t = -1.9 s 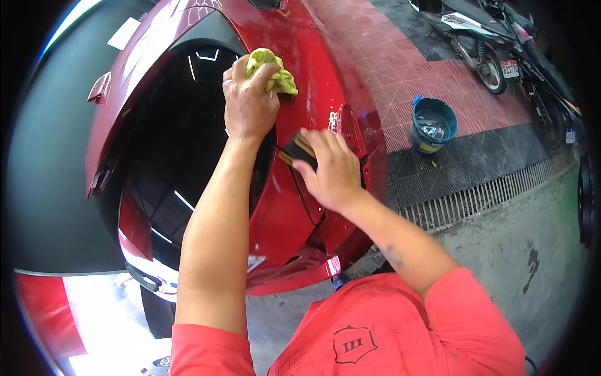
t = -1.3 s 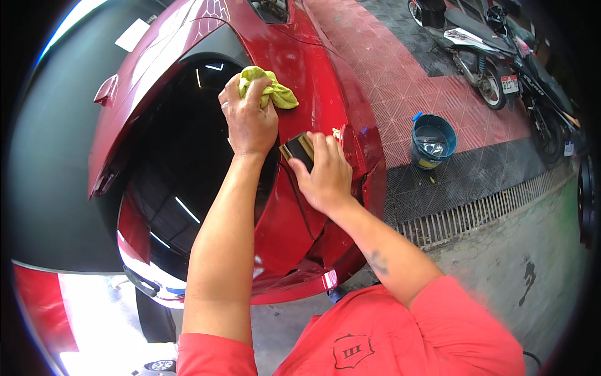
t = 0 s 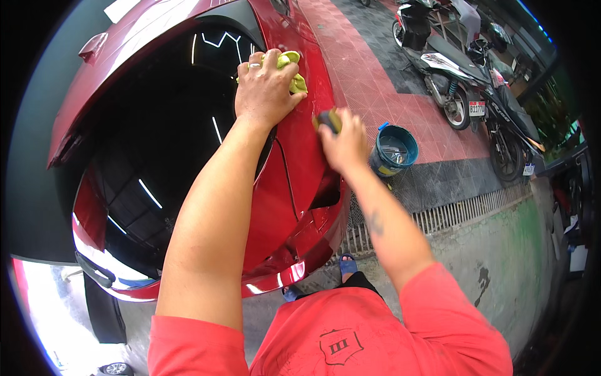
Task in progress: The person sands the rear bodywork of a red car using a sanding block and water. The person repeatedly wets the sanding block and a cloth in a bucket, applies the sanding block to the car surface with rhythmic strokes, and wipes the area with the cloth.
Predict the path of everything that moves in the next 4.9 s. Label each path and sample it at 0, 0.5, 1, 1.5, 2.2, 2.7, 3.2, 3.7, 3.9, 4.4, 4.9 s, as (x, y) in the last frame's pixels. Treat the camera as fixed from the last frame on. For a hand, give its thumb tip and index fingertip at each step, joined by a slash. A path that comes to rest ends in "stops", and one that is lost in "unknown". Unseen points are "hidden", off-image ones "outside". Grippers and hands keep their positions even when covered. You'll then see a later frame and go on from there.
yellow-green cloth: (289, 71) (294, 70) (282, 72) (287, 73) (284, 76) (275, 81) (281, 81) (283, 83) (275, 88) (264, 55) (270, 60)
black and yellow sanding block: (328, 122) (331, 125) (299, 180) (296, 156) (319, 131) (310, 162) (315, 112) (320, 80) (310, 79) (310, 84) (308, 103)
dark gray sandpaper sheet: (326, 122) (330, 125) (297, 181) (294, 157) (318, 131) (309, 163) (314, 112) (320, 80) (309, 79) (309, 84) (307, 103)
left hand: (301, 94)/(292, 69) (300, 93)/(294, 68) (283, 79)/(287, 66) (286, 81)/(289, 68) (284, 86)/(285, 74) (283, 101)/(276, 79) (286, 99)/(281, 77) (289, 99)/(283, 81) (284, 106)/(275, 85) (267, 70)/(267, 56) (276, 69)/(274, 58)
right hand: (322, 131)/(337, 116) (320, 140)/(338, 126) (294, 181)/(311, 159) (290, 171)/(306, 147) (313, 142)/(326, 125) (307, 161)/(317, 140) (314, 118)/(325, 103) (320, 85)/(325, 75) (312, 84)/(310, 70) (308, 100)/(307, 79) (311, 112)/(311, 98)

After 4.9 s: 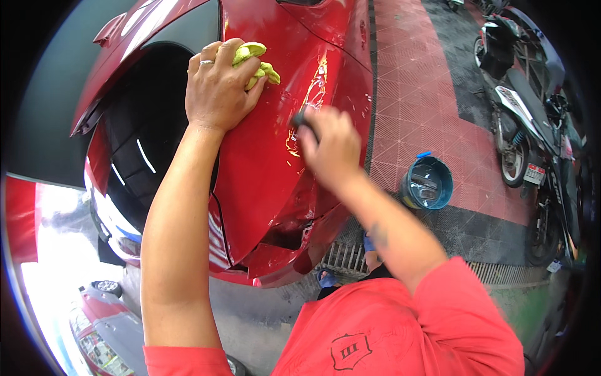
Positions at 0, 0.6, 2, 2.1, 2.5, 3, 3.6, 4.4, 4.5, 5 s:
yellow-green cloth: (254, 63) (262, 55) (261, 59) (257, 59) (270, 73) (382, 153) (411, 252) (431, 253) (432, 240) (476, 184)
black and yellow sanding block: (304, 124) (317, 103) (308, 132) (298, 151) (374, 186) (423, 148) (415, 206) (421, 215) (432, 163) (471, 144)
dark gray sandpaper sheet: (303, 124) (316, 103) (307, 132) (297, 151) (373, 182) (422, 145) (415, 218) (427, 230) (422, 215) (460, 153)
left hand: (263, 75)/(259, 60) (267, 71)/(266, 52) (266, 76)/(264, 57) (265, 75)/(263, 56) (281, 89)/(279, 74) (386, 151)/(374, 136) (415, 234)/(410, 234) (423, 233)/(424, 230) (423, 221)/(423, 218) (465, 160)/(466, 163)
right hand: (305, 137)/(310, 118) (314, 120)/(319, 98) (305, 141)/(312, 121) (300, 160)/(306, 137) (387, 169)/(366, 168) (422, 140)/(412, 141) (416, 214)/(408, 197) (428, 216)/(415, 192) (435, 181)/(422, 157) (474, 155)/(468, 136)

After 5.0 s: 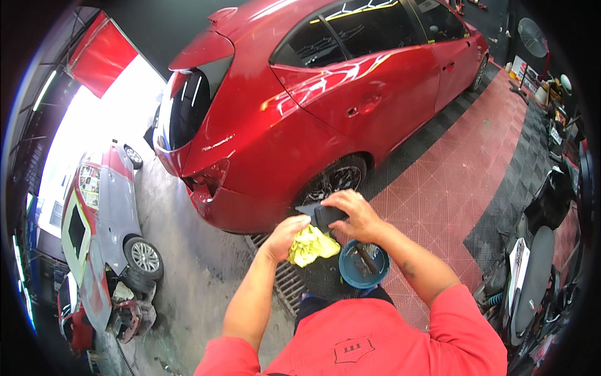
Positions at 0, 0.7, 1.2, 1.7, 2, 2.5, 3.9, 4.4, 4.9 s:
yellow-green cloth: (311, 246) (320, 243) (316, 229) (299, 225) (272, 207) (267, 191) (396, 66) (349, 72) (348, 73)
black and yellow sanding block: (330, 215) (338, 212) (328, 214) (303, 202) (283, 186) (281, 174) (387, 140) (386, 94) (389, 84)
dark gray sandpaper sheet: (311, 212) (324, 203) (327, 214) (301, 201) (282, 186) (281, 173) (387, 139) (385, 93) (388, 83)
left hand: (308, 219)/(315, 225) (326, 220)/(329, 216) (323, 227)/(320, 209) (304, 207)/(309, 196) (284, 193)/(291, 184) (279, 180)/(288, 170) (393, 72)/(398, 72) (345, 77)/(354, 74) (345, 81)/(355, 77)
right hand: (332, 228)/(323, 204) (340, 226)/(329, 204) (333, 228)/(326, 207) (307, 211)/(301, 196) (285, 195)/(281, 183) (280, 182)/(274, 169) (382, 140)/(394, 139) (379, 94)/(391, 94) (384, 84)/(395, 83)

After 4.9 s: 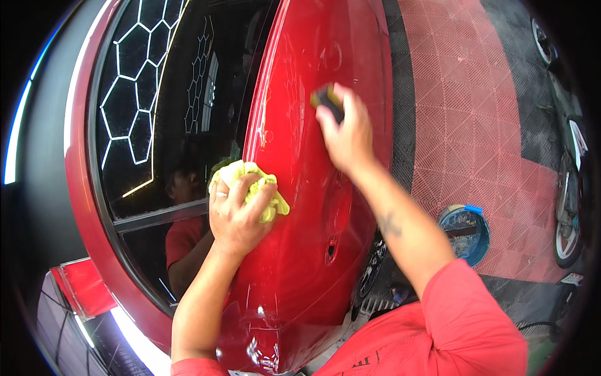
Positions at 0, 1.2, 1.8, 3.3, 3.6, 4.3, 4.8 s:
yellow-green cloth: (254, 188) (246, 197) (249, 193) (247, 194) (252, 190) (254, 186) (246, 161)
black and yellow sanding block: (328, 102) (320, 126) (340, 92) (304, 138) (332, 75) (351, 77) (322, 120)
dark gray sandpaper sheet: (326, 102) (319, 124) (338, 92) (304, 135) (331, 75) (350, 77) (321, 118)
left hand: (266, 203)/(273, 186) (258, 211)/(265, 193) (260, 209)/(267, 191) (259, 210)/(265, 193) (264, 206)/(270, 189) (263, 205)/(269, 188) (277, 170)/(264, 161)
right hand: (321, 112)/(337, 87) (319, 125)/(335, 105) (329, 101)/(349, 93) (302, 139)/(314, 110) (323, 90)/(336, 69) (336, 90)/(350, 77) (320, 125)/(335, 102)

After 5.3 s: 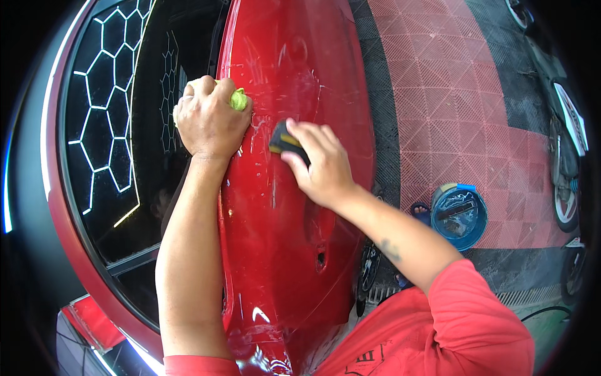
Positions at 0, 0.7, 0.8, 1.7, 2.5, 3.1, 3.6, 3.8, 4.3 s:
yellow-green cloth: (235, 98) (235, 99) (239, 93) (233, 101) (236, 100) (233, 95) (239, 94) (241, 92) (248, 85)
black and yellow sanding block: (287, 141) (283, 139) (287, 88) (273, 122) (277, 157) (306, 76) (302, 94) (301, 118) (319, 68)
dark gray sandpaper sheet: (285, 137) (281, 135) (285, 86) (271, 119) (275, 153) (304, 76) (300, 94) (299, 117) (317, 69)
left hand: (241, 98)/(228, 92) (239, 98)/(228, 92) (243, 95)/(231, 88) (239, 99)/(226, 93) (242, 100)/(229, 93) (241, 93)/(225, 89) (245, 93)/(231, 87) (245, 91)/(234, 86) (255, 88)/(243, 79)
right hand: (284, 143)/(289, 111) (278, 143)/(281, 111) (283, 107)/(286, 78) (271, 124)/(276, 95) (274, 154)/(278, 121) (294, 90)/(310, 74) (294, 107)/(311, 82) (294, 127)/(312, 108) (308, 80)/(326, 69)

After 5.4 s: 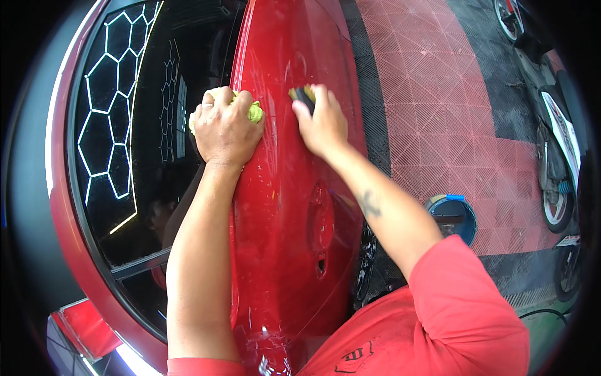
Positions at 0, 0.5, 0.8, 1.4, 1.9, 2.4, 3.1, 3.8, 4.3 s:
yellow-green cloth: (250, 110) (247, 117) (244, 116) (248, 111) (241, 119) (240, 118) (234, 106) (242, 158) (236, 181)
black and yellow sanding block: (302, 97) (285, 162) (280, 162) (287, 93) (282, 163) (294, 167) (332, 117) (322, 138) (274, 180)
dark gray sandpaper sheet: (300, 97) (283, 160) (278, 160) (287, 92) (280, 161) (292, 165) (330, 118) (320, 137) (272, 179)
left hand: (255, 112)/(244, 104) (250, 117)/(241, 107) (245, 115)/(242, 92) (248, 112)/(246, 88) (242, 117)/(239, 95) (243, 117)/(238, 96) (256, 110)/(235, 94) (256, 185)/(248, 186) (247, 192)/(233, 171)
right hand: (294, 116)/(309, 97) (280, 162)/(289, 133) (279, 158)/(287, 131) (282, 118)/(293, 90) (280, 164)/(289, 132) (292, 171)/(300, 141) (323, 124)/(336, 108) (321, 147)/(326, 121) (278, 191)/(270, 162)

